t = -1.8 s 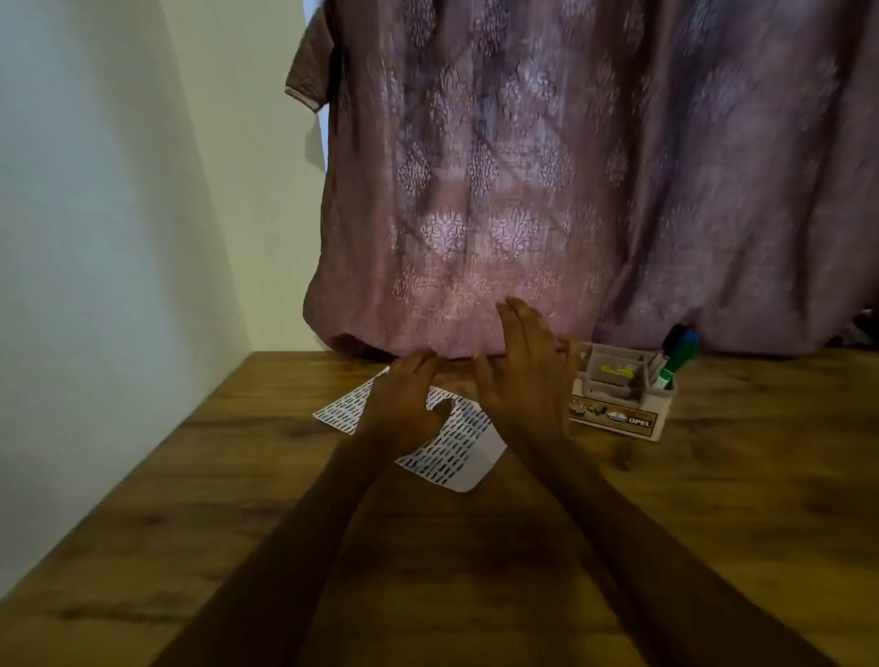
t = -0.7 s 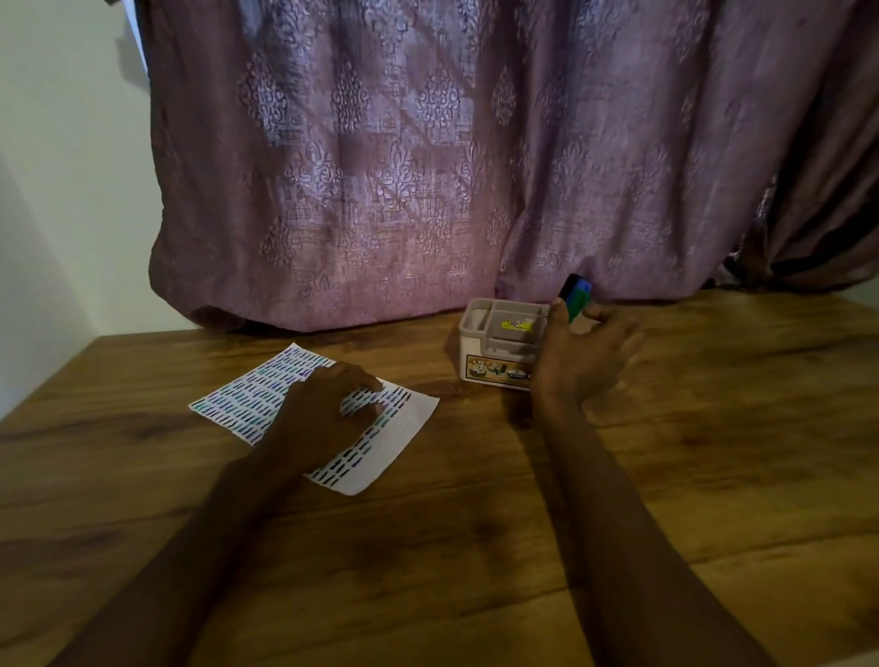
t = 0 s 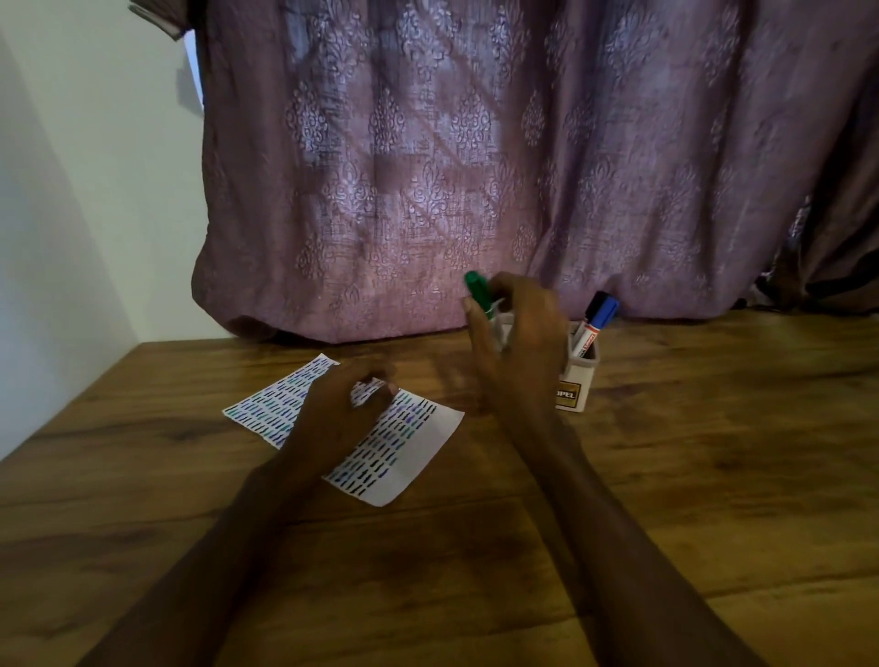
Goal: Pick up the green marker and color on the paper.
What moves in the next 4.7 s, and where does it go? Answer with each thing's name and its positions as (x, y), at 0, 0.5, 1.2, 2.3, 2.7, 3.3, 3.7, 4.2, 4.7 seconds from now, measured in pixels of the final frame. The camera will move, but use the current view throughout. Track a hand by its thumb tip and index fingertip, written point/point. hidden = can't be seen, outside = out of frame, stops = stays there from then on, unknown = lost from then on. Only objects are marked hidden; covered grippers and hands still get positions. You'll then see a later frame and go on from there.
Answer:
green marker: (488, 305) (400, 365) (385, 367) (421, 398) (438, 365) (425, 394) (421, 393) stops
paper sheet with colored dashes: (346, 426) (347, 432) (347, 432) (344, 431) (327, 417) (311, 418) stops
left hand: (392, 381)/(391, 368) (376, 353)/(387, 353) (373, 358)/(387, 356) (356, 395)/(378, 398) (374, 432)/(377, 412) stops
right hand: (473, 298)/(488, 289) (396, 367)/(392, 396) (384, 364)/(372, 374) (413, 376)/(398, 369) (410, 369)/(397, 377) (387, 424)/(391, 417) (385, 423)/(396, 422) (384, 428)/(395, 421) (381, 430)/(391, 420)

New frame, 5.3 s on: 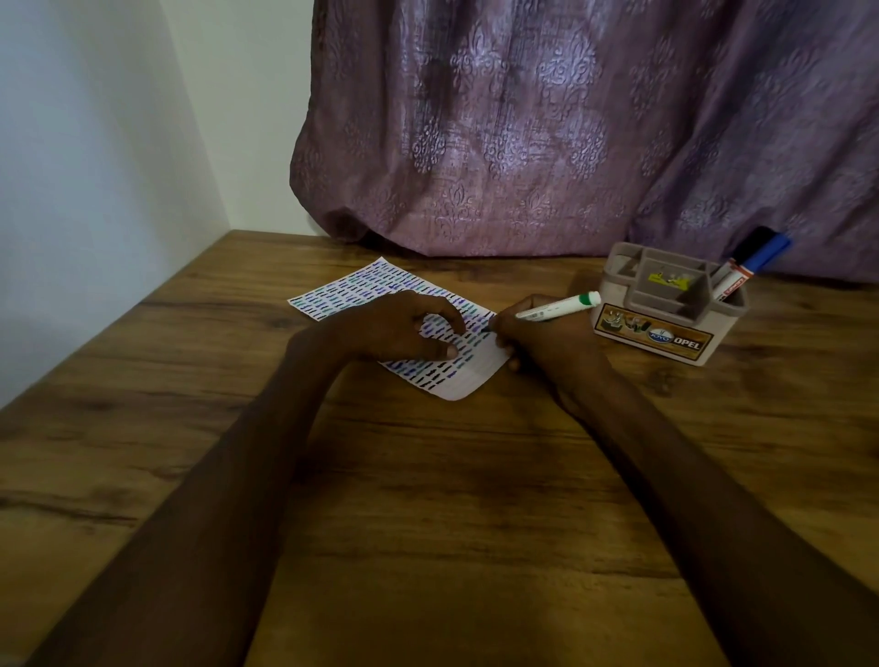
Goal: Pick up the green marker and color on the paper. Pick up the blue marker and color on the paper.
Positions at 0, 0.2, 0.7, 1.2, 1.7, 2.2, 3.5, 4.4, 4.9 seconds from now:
green marker: (547, 311) (546, 305) (517, 288) (501, 289) (504, 291) (474, 287) (634, 231) (630, 248) (630, 248)
paper sheet with colored dashes: (407, 325) (411, 328) (416, 330) (416, 330) (416, 330) (416, 330) (441, 335) stops
left hand: (459, 347)/(467, 327) (448, 311)/(461, 305) (419, 261)/(445, 261) (444, 263)/(456, 264) (446, 262)/(454, 258) (453, 254)/(459, 241) (504, 341)/(509, 329) (506, 333)/(514, 314) (504, 332)/(511, 315)
right hand: (492, 326)/(501, 325) (495, 311)/(505, 312) (499, 282)/(497, 283) (487, 287)/(488, 281) (489, 290)/(493, 283) (480, 290)/(478, 281) (628, 237)/(638, 194) (768, 238)/(814, 213) (754, 258)/(779, 274)

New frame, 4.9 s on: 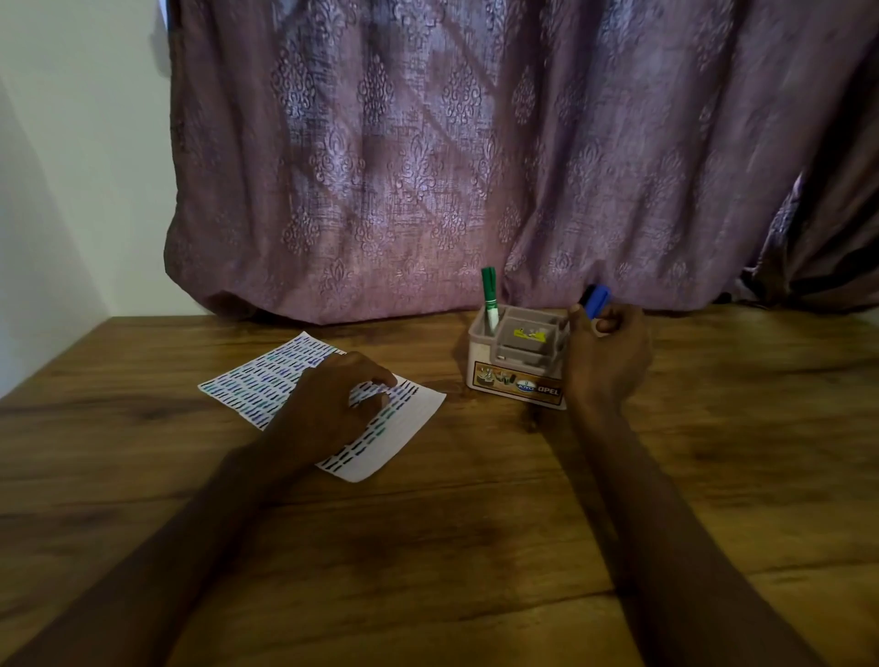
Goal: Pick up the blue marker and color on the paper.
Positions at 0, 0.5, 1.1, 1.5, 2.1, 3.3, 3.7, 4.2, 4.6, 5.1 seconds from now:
blue marker: (591, 312) (530, 290) (394, 355) (392, 360) (390, 372) (437, 377) stops
left hand: (386, 393)/(393, 376) (375, 373)/(374, 349) (373, 343)/(386, 336) (370, 345)/(384, 340) (355, 338)/(369, 338) (363, 403)/(366, 398) (363, 404)/(366, 397) (364, 403)/(366, 396) (363, 402)/(365, 395) (368, 408)/(365, 395)
right hand: (580, 306)/(603, 316) (508, 280)/(529, 272) (396, 355)/(385, 378) (391, 361)/(376, 371) (383, 376)/(387, 368) (389, 399)/(395, 400) (391, 394)/(389, 392) (390, 398)/(393, 395) (393, 403)/(391, 393) (391, 408)/(397, 405)

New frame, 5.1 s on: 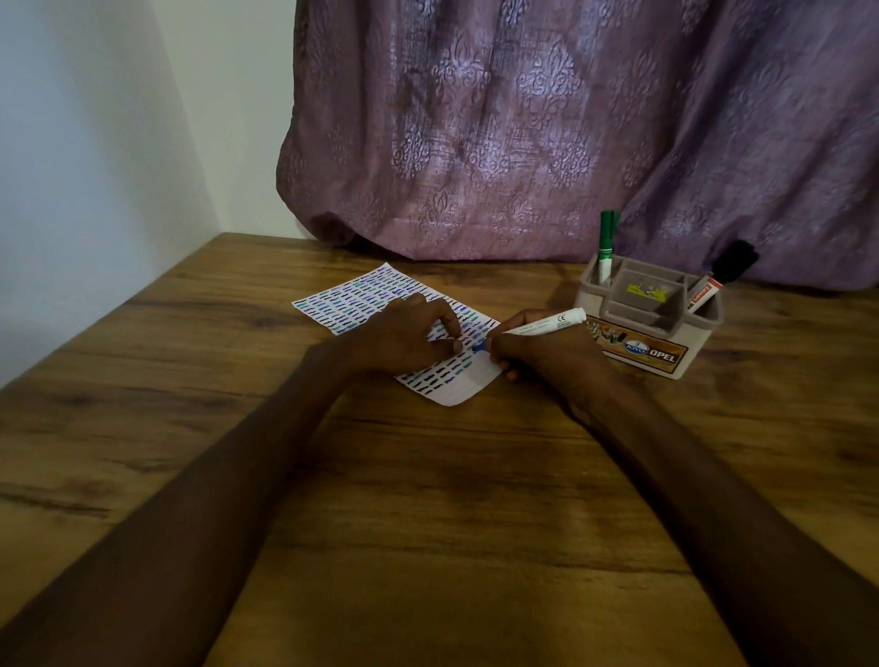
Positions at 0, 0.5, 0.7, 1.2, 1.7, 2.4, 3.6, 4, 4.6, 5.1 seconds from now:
blue marker: (533, 327) (534, 330) (532, 332) (534, 335) (548, 324) (524, 302) (523, 303) (484, 290) (551, 260) (627, 225)
left hand: (462, 347)/(458, 333) (465, 350)/(457, 333) (466, 349)/(457, 333) (465, 350)/(457, 333) (464, 349)/(458, 333) (437, 278)/(453, 261) (458, 281)/(466, 271) (444, 262)/(448, 245) (509, 328)/(504, 296) (494, 349)/(486, 327)
right hand: (487, 349)/(495, 347) (485, 351)/(499, 347) (486, 350)/(498, 346) (486, 356)/(499, 351) (500, 336)/(508, 336) (506, 294)/(501, 290) (503, 298)/(499, 305) (503, 297)/(496, 291) (560, 249)/(567, 236) (634, 207)/(645, 205)

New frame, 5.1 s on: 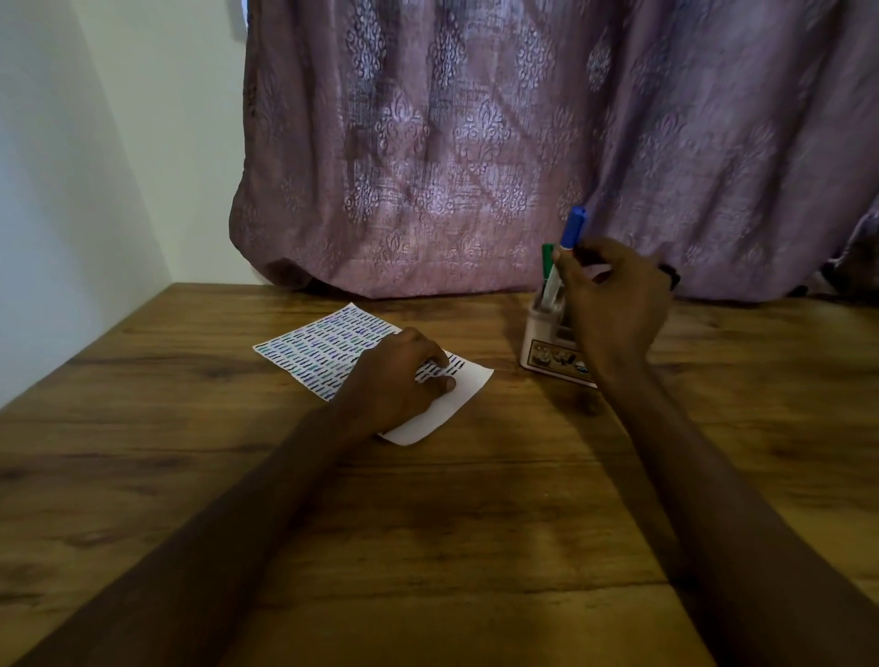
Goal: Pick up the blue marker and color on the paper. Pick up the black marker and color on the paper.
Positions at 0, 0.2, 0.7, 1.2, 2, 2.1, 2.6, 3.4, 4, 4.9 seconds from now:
blue marker: (562, 257) (560, 269) (552, 281) stops
black marker: (670, 276) (670, 276) (670, 276) (670, 276) (670, 276) (670, 276) (710, 268) (469, 306) (446, 315) (435, 327)
left hand: (454, 381)/(445, 359) (453, 381)/(446, 360) (452, 381)/(447, 360) (453, 379)/(449, 360) (454, 373)/(451, 352) (453, 370)/(450, 350) (450, 374)/(450, 357) (428, 298)/(443, 302) (427, 314)/(439, 312) (412, 319)/(420, 318)
right hand: (566, 241)/(576, 238) (559, 262)/(570, 255) (558, 276)/(564, 269) (555, 283)/(560, 277) (662, 259)/(688, 248) (661, 271)/(699, 269) (660, 276)/(679, 280) (436, 311)/(454, 304) (440, 320)/(432, 341) (425, 325)/(421, 346)

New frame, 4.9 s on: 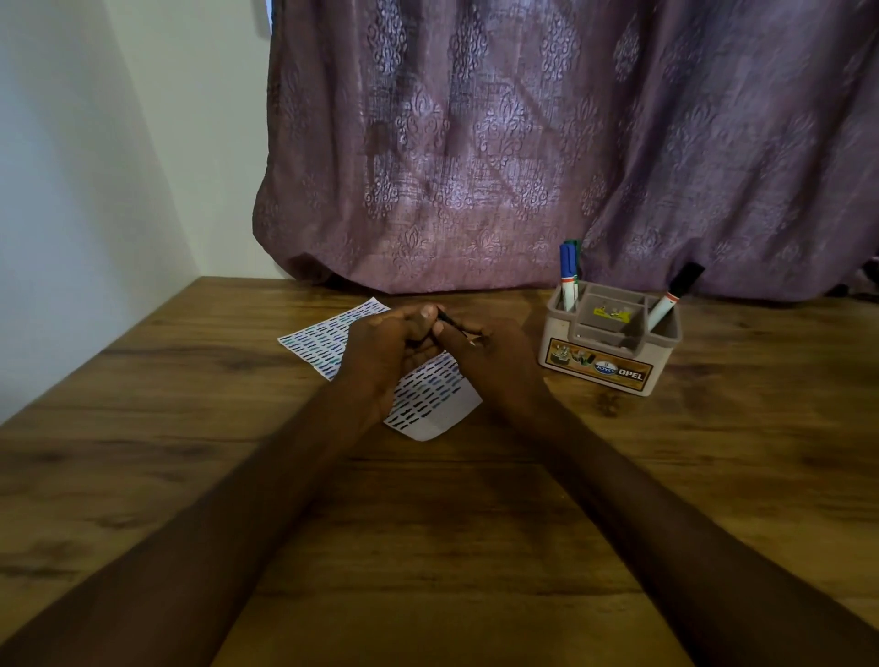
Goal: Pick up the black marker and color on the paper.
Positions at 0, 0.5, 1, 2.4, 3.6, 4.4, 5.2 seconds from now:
black marker: (453, 326) (495, 353) (508, 299) (504, 345) (503, 347) (476, 330) (466, 327)
left hand: (430, 316)/(439, 315) (413, 313)/(421, 310) (451, 366)/(447, 347) (442, 374)/(433, 349) (444, 373)/(434, 349) (390, 308)/(408, 295) (412, 311)/(423, 301)
right hand: (444, 323)/(439, 343) (478, 332)/(478, 328) (496, 318)/(472, 306) (454, 368)/(471, 365) (454, 369)/(470, 363) (449, 319)/(445, 338) (444, 323)/(451, 330)

